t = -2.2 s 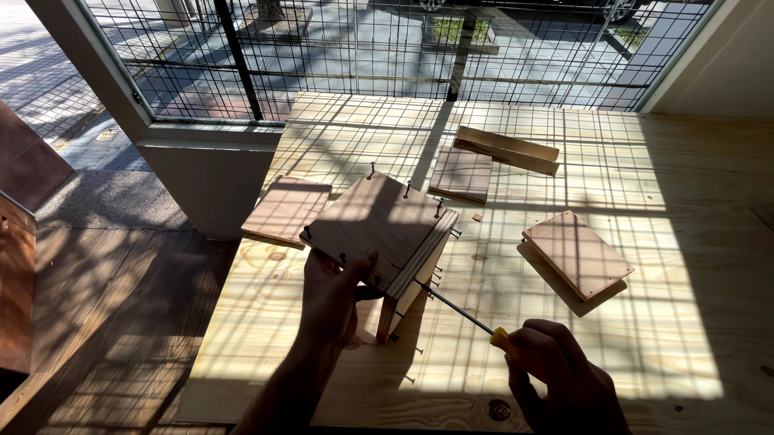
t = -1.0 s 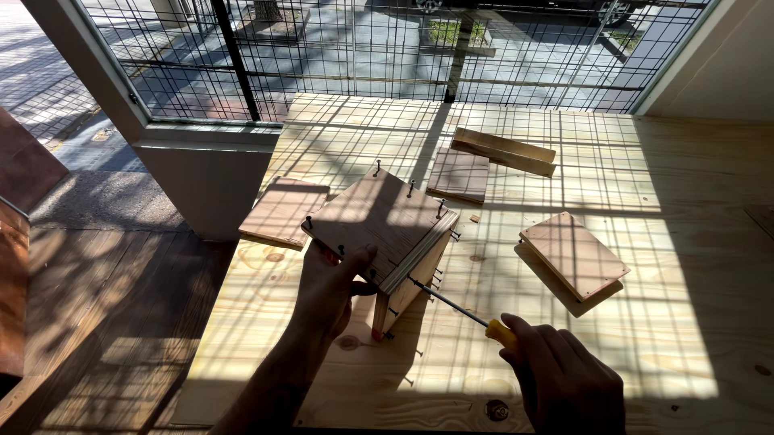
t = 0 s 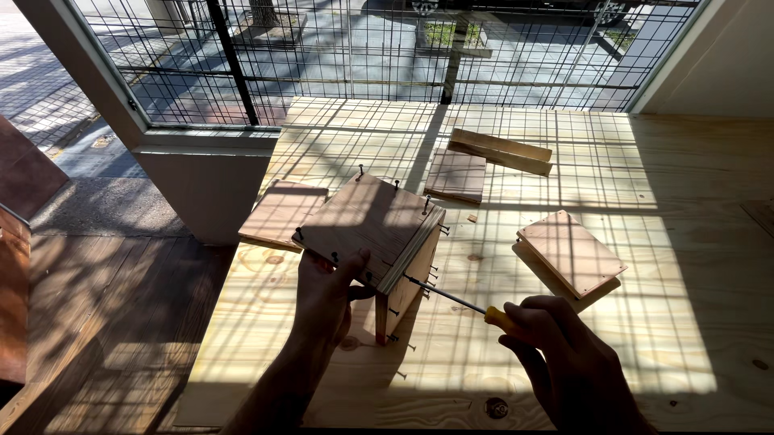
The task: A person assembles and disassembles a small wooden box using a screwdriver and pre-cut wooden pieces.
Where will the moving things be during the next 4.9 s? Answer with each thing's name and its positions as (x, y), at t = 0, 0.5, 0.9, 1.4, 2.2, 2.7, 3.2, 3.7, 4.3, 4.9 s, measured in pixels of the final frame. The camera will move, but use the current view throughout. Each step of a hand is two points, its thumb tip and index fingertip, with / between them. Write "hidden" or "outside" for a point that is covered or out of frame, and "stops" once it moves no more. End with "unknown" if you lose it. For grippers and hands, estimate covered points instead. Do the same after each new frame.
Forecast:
right hand: (509, 337)/(507, 316) (507, 342)/(509, 316) (501, 354)/(507, 321) (492, 365)/(503, 329) (503, 327)/(502, 300) (501, 333)/(502, 307) (502, 328)/(502, 310) (505, 334)/(506, 303) (500, 348)/(506, 321) (513, 332)/(510, 311)

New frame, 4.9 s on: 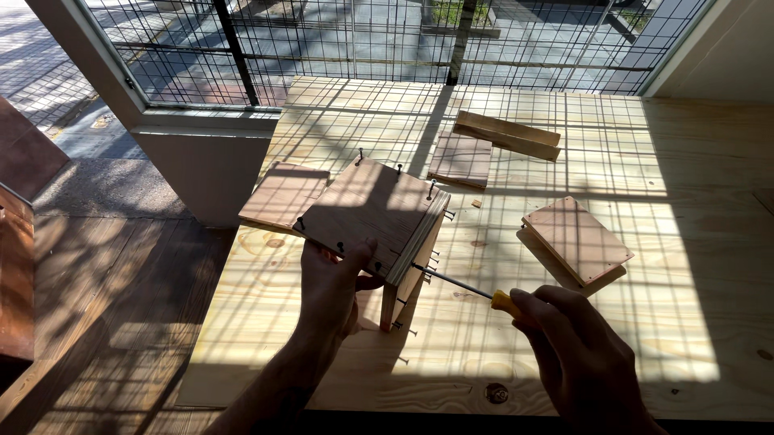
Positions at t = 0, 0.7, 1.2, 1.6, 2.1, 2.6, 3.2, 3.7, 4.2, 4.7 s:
yellow-handled screwdriver: (493, 298) (493, 296) (485, 300) (485, 304) (480, 300) (480, 301) (487, 306) (526, 249) (520, 257) (522, 257)
right hand: (519, 320)/(517, 298) (514, 315)/(515, 285) (505, 327)/(502, 300) (511, 319)/(498, 297) (491, 322)/(493, 301) (491, 334)/(493, 308) (490, 324)/(496, 306) (536, 271)/(535, 252) (533, 276)/(531, 260) (530, 273)/(529, 256)

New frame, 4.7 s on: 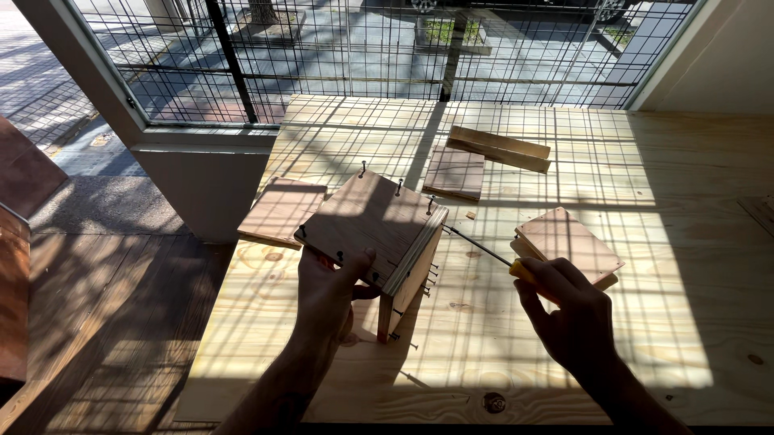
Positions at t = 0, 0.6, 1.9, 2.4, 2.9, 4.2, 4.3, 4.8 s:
yellow-handled screwdriver: (513, 266) (506, 266) (505, 252) (505, 253) (503, 253) (502, 250) (505, 245) (496, 251)
right hand: (521, 282)/(520, 265) (516, 281)/(514, 267) (514, 268)/(522, 249) (523, 278)/(527, 259) (515, 267)/(520, 245) (520, 275)/(528, 255) (525, 267)/(530, 247) (509, 278)/(513, 254)

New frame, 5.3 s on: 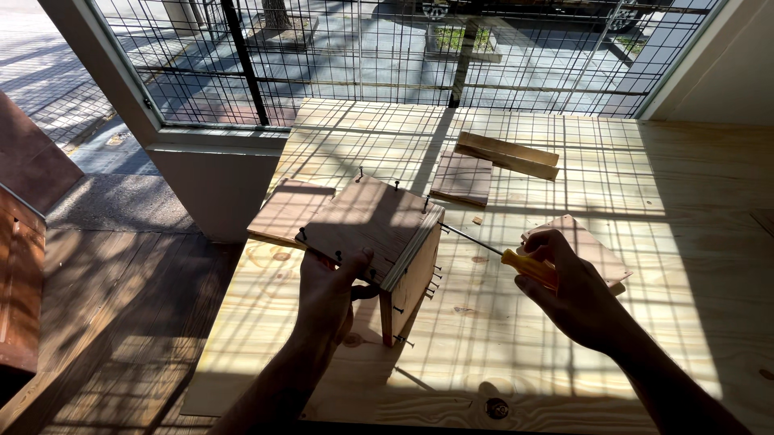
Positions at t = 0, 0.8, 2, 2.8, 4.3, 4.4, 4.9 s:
left hand: (372, 250)/(351, 237) (374, 251)/(361, 245) (379, 251)/(358, 237) (375, 251)/(354, 238) (369, 250)/(345, 244) (367, 249)/(345, 241) (395, 256)/(294, 240)
right hand: (519, 282)/(524, 251) (540, 253)/(522, 253) (537, 240)/(525, 243) (525, 266)/(530, 248) (502, 259)/(496, 245) (503, 260)/(496, 247) (511, 265)/(507, 255)

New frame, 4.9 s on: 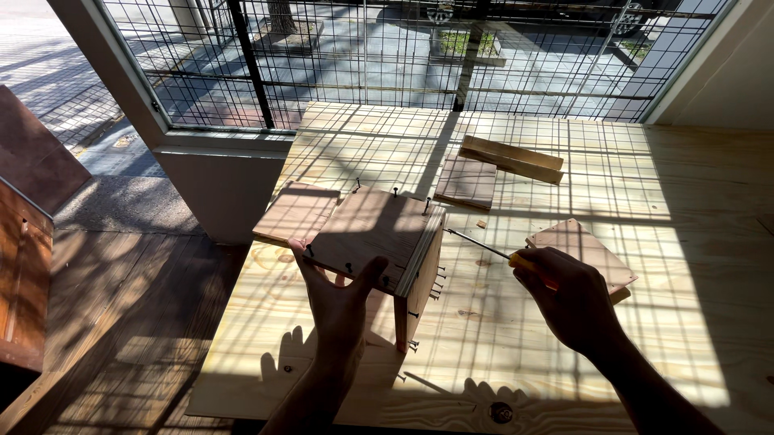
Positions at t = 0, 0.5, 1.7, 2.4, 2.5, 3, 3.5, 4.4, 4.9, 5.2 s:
yellow-handled screwdriver: (512, 259) (469, 262) (513, 271) (523, 252) (521, 254) (517, 259) (494, 327) (492, 322) (504, 237) (469, 236)
L-shaped plywood box assembly: (383, 250) (397, 246) (393, 242) (395, 243) (394, 243) (393, 244) (396, 242) (396, 242) (400, 240) (402, 244)
left hand: (400, 259)/(299, 242) (404, 267)/(311, 229) (432, 286)/(427, 242) (428, 291)/(435, 246) (427, 291)/(433, 247) (429, 290)/(433, 246) (426, 288)/(434, 245) (426, 282)/(434, 246) (426, 288)/(426, 231) (426, 297)/(410, 212)
right hand: (515, 269)/(511, 258) (479, 270)/(470, 270) (516, 279)/(513, 271) (523, 259)/(527, 249) (523, 263)/(526, 249) (521, 267)/(517, 258) (500, 335)/(499, 317) (495, 335)/(495, 311) (477, 261)/(488, 259) (447, 264)/(460, 255)

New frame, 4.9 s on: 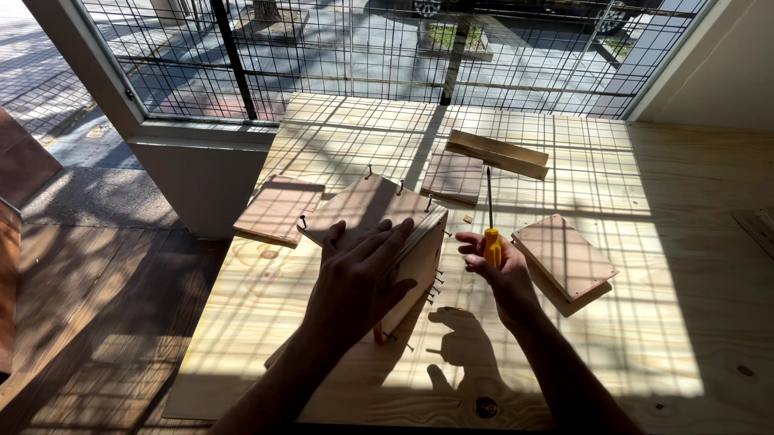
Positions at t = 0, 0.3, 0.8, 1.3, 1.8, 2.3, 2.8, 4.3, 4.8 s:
yellow-handled screwdriver: (491, 232) (456, 231) (471, 236) (488, 234) (502, 229) (488, 231) (469, 242) (569, 228) (648, 224)
L-shaped plywood box assembly: (386, 236) (388, 240) (390, 240) (389, 222) (408, 252) (408, 262) (411, 268) (377, 259) (378, 252)
plywood panel with corner screws: (565, 256) (565, 256) (565, 256) (565, 256) (565, 256) (565, 256) (565, 256) (555, 245) (575, 230)
left hand: (412, 284)/(412, 227) (412, 294)/(395, 207) (392, 292)/(388, 266) (367, 274)/(402, 245) (411, 288)/(428, 268) (409, 328)/(436, 281) (319, 264)/(356, 221) (459, 254)/(458, 200) (440, 274)/(434, 243)
right hand: (464, 256)/(475, 254) (434, 260)/(447, 250) (441, 257)/(462, 258) (467, 247)/(467, 242) (490, 232)/(486, 236) (477, 237)/(477, 242) (456, 244)/(464, 244) (529, 263)/(578, 241) (621, 226)/(617, 228)

